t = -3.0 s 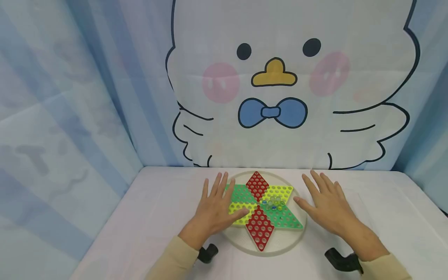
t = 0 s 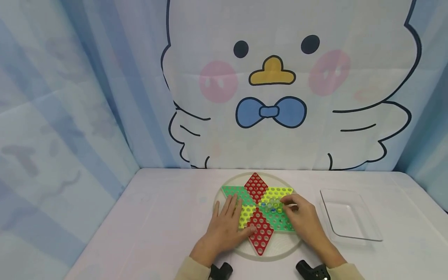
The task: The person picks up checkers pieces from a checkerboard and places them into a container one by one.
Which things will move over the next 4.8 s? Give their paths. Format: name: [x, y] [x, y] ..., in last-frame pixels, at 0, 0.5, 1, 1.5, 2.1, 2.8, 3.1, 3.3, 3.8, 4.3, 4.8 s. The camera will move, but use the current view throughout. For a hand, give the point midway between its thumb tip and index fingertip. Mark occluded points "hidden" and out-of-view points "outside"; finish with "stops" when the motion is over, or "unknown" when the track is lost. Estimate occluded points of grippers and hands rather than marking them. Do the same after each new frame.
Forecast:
green glass marble: [281, 205] [282, 204] [284, 200] [289, 192] [310, 190] [329, 190] [330, 193] [331, 195] [331, 201] hidden hidden
right hand: [282, 203] [282, 203] [286, 198] [291, 189] [310, 186] [328, 185] [328, 187] [329, 189] [329, 197] [328, 200] [327, 193]

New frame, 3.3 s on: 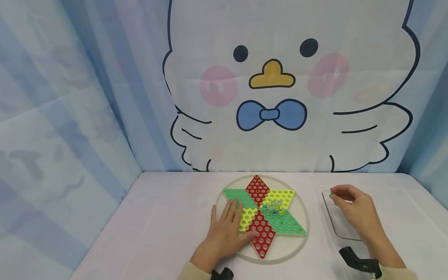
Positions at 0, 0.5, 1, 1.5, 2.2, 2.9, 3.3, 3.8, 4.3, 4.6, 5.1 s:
green glass marble: [332, 196] [332, 203] hidden hidden hidden hidden [340, 241] stops
right hand: [330, 191] [331, 198] [330, 201] [329, 194] [318, 187] [295, 195] [288, 200] [283, 206] [281, 208] stops

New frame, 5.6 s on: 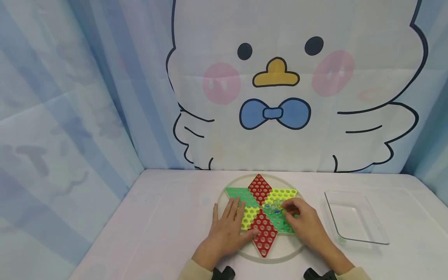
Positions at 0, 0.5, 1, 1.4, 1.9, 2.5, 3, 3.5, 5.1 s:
yellow glass marble: [283, 210] [285, 207] [288, 203] [289, 200] [293, 197] [305, 193] [315, 190] [330, 191] [338, 232]
right hand: [283, 208] [286, 204] [289, 201] [290, 197] [293, 195] [306, 189] [316, 186] [331, 185] [338, 201]

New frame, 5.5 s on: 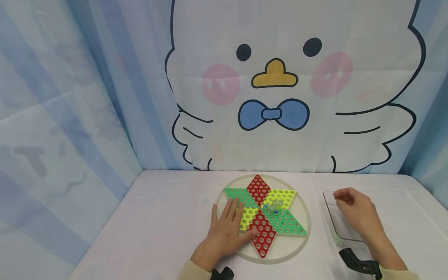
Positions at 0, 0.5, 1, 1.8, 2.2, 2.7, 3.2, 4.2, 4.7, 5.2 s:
right hand: [336, 196] [329, 187] [315, 188] [289, 192] [285, 192] [285, 194] [282, 197] [280, 200] [281, 198] [284, 194]

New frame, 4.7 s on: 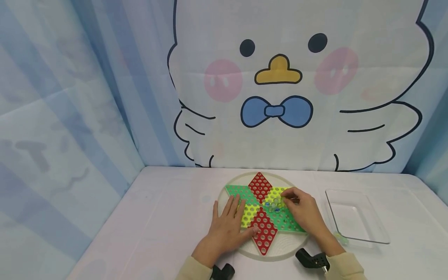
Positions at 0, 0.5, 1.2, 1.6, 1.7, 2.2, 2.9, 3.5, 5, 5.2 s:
clear bluish glass marble: [282, 199] [286, 196] [292, 195] [300, 196] [302, 195] [316, 193] [330, 193] [336, 199] hidden hidden
right hand: [283, 196] [286, 192] [293, 192] [300, 192] [303, 192] [317, 188] [330, 188] [335, 193] [334, 196] [333, 190]

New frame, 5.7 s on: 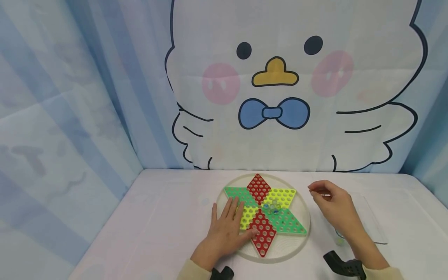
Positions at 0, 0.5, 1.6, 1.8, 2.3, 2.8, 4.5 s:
right hand: [311, 188] [293, 190] [281, 200] [280, 201] stops

